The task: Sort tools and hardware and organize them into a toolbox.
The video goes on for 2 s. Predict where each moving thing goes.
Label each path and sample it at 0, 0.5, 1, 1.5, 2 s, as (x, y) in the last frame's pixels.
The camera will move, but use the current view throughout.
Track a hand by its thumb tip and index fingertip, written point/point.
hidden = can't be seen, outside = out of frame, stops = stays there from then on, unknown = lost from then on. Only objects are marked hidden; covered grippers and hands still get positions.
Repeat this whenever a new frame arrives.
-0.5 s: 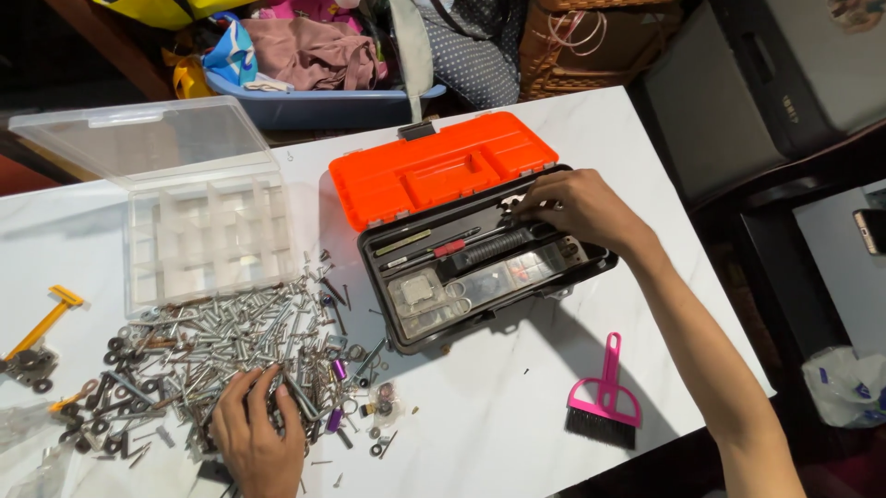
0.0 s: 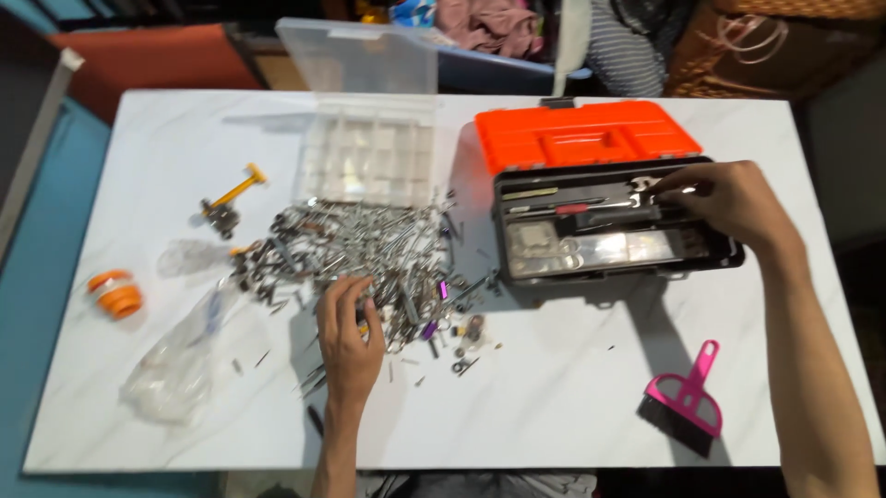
small silver wrench: (659, 198) (677, 186) stops
left hand: (367, 301)/(366, 282) (369, 325)/(344, 293) (356, 315)/(349, 297) (353, 315)/(342, 293) (360, 310)/(359, 291)
right hand: (674, 198)/(661, 183) (442, 336)/(423, 300) (433, 310)/(423, 291) (462, 278)/(455, 265) (453, 302)/(444, 293)

